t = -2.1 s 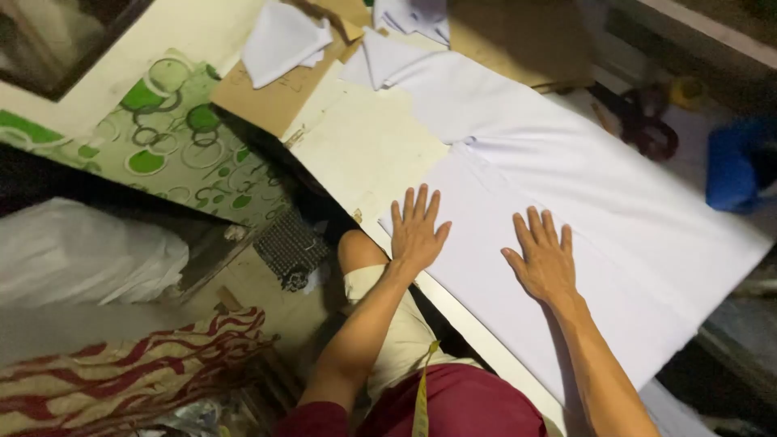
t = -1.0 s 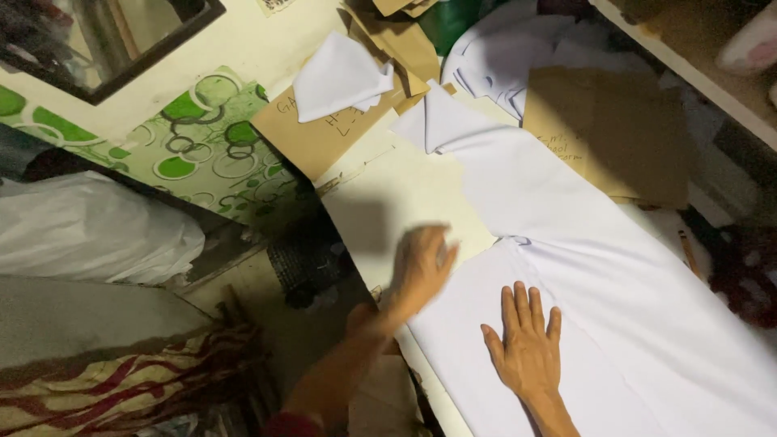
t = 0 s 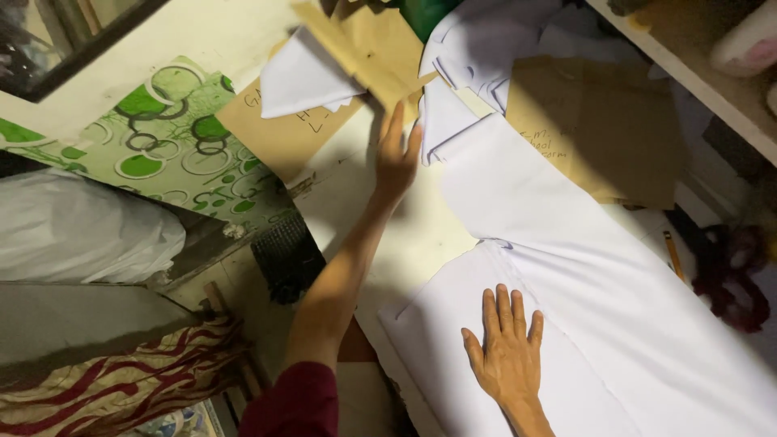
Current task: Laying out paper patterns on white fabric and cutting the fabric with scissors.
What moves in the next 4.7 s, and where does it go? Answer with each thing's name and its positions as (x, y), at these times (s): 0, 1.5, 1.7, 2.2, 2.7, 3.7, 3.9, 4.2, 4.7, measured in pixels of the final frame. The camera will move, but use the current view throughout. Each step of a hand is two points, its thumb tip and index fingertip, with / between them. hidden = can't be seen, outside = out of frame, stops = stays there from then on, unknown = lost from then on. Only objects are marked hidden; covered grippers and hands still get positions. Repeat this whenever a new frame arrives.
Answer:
large taped brown paper pattern: (370, 51) (333, 55) (337, 52) (327, 60) stops
brown envelope labelled school uniform: (592, 131) (592, 131) (592, 131) (592, 131) (585, 133) (500, 55) (515, 82) (538, 84) (534, 80)
left hand: (416, 129)/(401, 105) (317, 80)/(290, 78) (296, 69)/(263, 63) (378, 77)/(354, 28) (536, 130)/(497, 106) (454, 57)/(434, 52) (468, 105)/(464, 94) (493, 115)/(482, 117) (377, 111)/(380, 111)

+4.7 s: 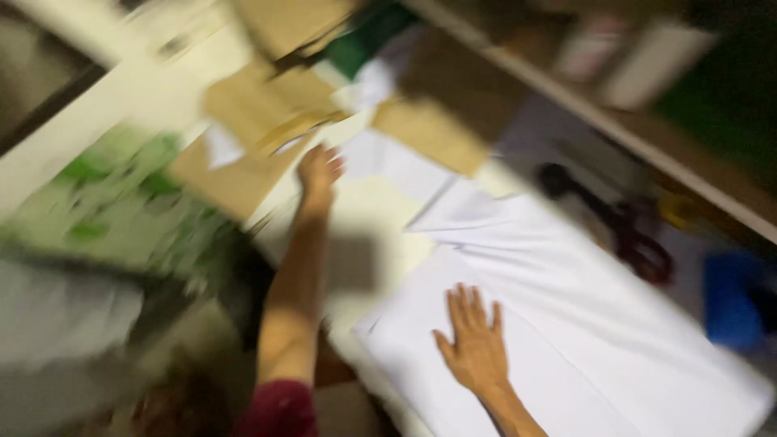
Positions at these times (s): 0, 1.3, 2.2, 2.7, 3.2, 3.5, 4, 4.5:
large taped brown paper pattern: (270, 107) (283, 102) (272, 121) (262, 118) (255, 122) (250, 112) (247, 131) (247, 131)
left hand: (322, 146)/(325, 146) (252, 132)/(254, 156) (231, 153)/(236, 160) (218, 143)/(201, 137) (241, 167)/(224, 162) (224, 149)/(185, 151) (329, 98)/(325, 92) (335, 103)/(322, 90)

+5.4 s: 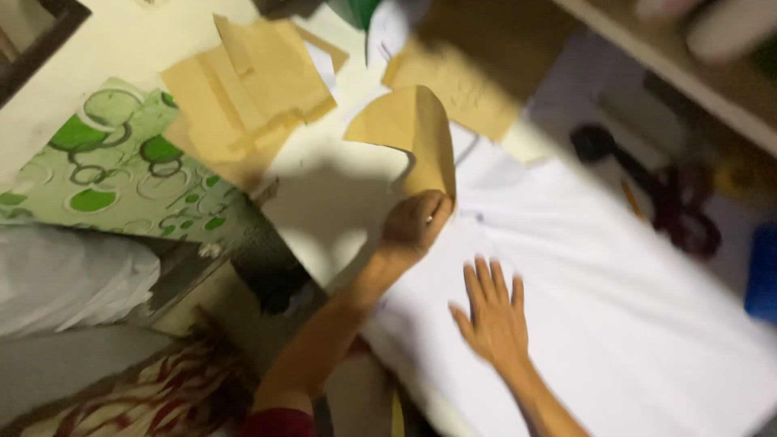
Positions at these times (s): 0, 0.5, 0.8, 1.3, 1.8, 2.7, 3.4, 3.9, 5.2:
curved brown paper collar pattern: (413, 127) (445, 236) (381, 206) (415, 75) (408, 61) (362, 59) stops
blue tape dispenser: (764, 273) (764, 273) (764, 273) (764, 273) (764, 273) (764, 273) (764, 273) outside (756, 377)
left hand: (443, 212)/(444, 205) (459, 320)/(463, 319) (392, 259)/(392, 253) (422, 149)/(422, 129) (490, 121)/(496, 91) (455, 312)/(458, 280) (450, 306)/(453, 270) (447, 300)/(456, 265) (360, 255)/(369, 225)
right hand: (453, 306)/(468, 265) (480, 304)/(479, 286) (470, 306)/(479, 285) (462, 306)/(479, 280) (464, 306)/(484, 282) (466, 308)/(480, 289) (466, 295)/(482, 274) (758, 273)/outside (515, 303)/(542, 302)

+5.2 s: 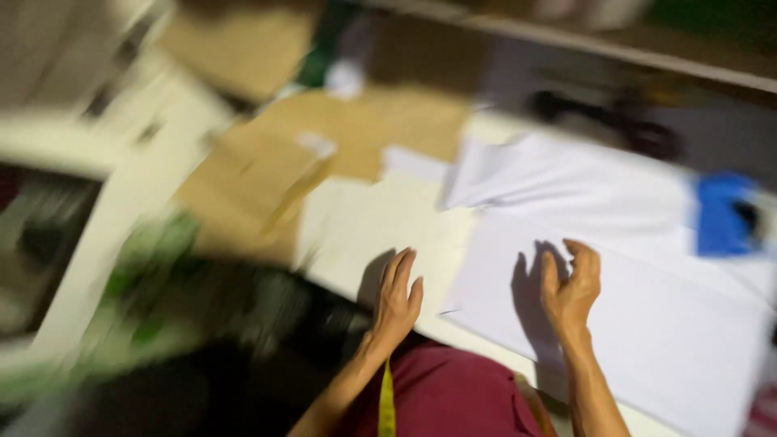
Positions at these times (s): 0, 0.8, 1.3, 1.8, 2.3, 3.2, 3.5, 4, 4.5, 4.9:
large taped brown paper pattern: (249, 182) (247, 204) (314, 159) (355, 129) (378, 133) stops
brown envelope with GAA measurements: (243, 240) (243, 240) (243, 240) (262, 238) (256, 246) (278, 229) (312, 232) (313, 227) (341, 222) (340, 222)
small folded white fabric piece: hidden hidden (92, 194) (92, 194) (212, 156) (238, 149) stops
left hand: (419, 278)/(415, 252) (263, 304)/(250, 304) (251, 276)/(255, 278) (258, 253)/(257, 254) (255, 298)/(254, 298) (307, 298)/(315, 274) (356, 315)/(338, 279) (334, 242)/(323, 223) (352, 224)/(316, 209) (348, 223)/(334, 216)
right hand: (548, 255)/(567, 243) (298, 193)/(311, 156) (384, 143)/(383, 139) (375, 157)/(362, 131) (298, 153)/(297, 142) (294, 165)/(308, 184) (348, 212)/(355, 189) (348, 264)/(358, 210) (410, 218)/(416, 210) (387, 232)/(379, 227)

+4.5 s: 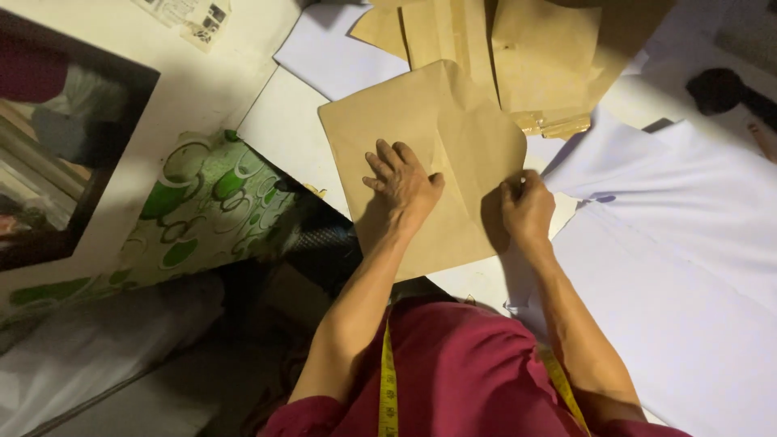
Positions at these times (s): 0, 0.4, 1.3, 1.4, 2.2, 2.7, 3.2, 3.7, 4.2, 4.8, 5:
large taped brown paper pattern: (510, 61) (510, 61) (510, 61) (510, 61) (510, 61) (510, 61) (510, 61) (510, 61) (500, 63) (483, 58) (490, 42)
brown envelope with GAA measurements: (422, 170) (420, 168) (412, 173) (410, 172) (419, 188) (408, 184) (380, 177) (354, 127) (308, 168) stops
angular brown paper sleeve pattern: hidden hidden hidden hidden (411, 190) (392, 202) (495, 189) (628, 189) (619, 238) (635, 268) (629, 270)
left hand: (437, 178)/(398, 148) (425, 170)/(410, 157) (363, 182)/(356, 176) (389, 183)/(364, 171) (367, 195)/(365, 191) (357, 182)/(362, 196) (338, 171)/(339, 188) (314, 131)/(320, 120) (478, 178)/(500, 117) (531, 102)/(527, 98) (538, 89)/(538, 90)
right hand: (504, 187)/(513, 179) (476, 198)/(468, 189) (426, 203)/(425, 192) (422, 200)/(422, 193) (386, 220)/(382, 226) (376, 202)/(391, 184) (523, 209)/(522, 212) (631, 216)/(632, 219) (634, 262)/(637, 254) (650, 280)/(649, 260) (641, 275)/(644, 255)

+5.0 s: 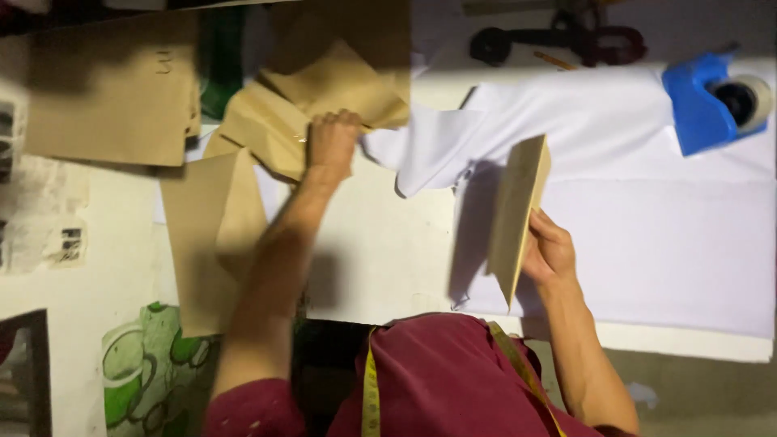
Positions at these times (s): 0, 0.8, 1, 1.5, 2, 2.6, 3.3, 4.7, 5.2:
large taped brown paper pattern: (310, 109) (197, 204) (210, 202) stops
angular brown paper sleeve pattern: (518, 216) (664, 220) (553, 265) (544, 261) (546, 265) (541, 259) (535, 259) (535, 250) (533, 252)
left hand: (356, 126)/(358, 125) (298, 234)/(289, 208) (438, 256)/(425, 220) (500, 267)/(476, 241) (497, 263)/(491, 257) (486, 267)/(477, 272) (481, 268)/(475, 282) (530, 274)/(503, 254) (538, 295)/(524, 271)
right hand: (529, 215)/(520, 198) (707, 270)/(691, 262) (579, 294)/(560, 282) (608, 285)/(602, 279) (607, 286)/(604, 271) (603, 277)/(605, 262) (560, 303)/(557, 260) (553, 309)/(546, 264) (549, 308)/(543, 264)

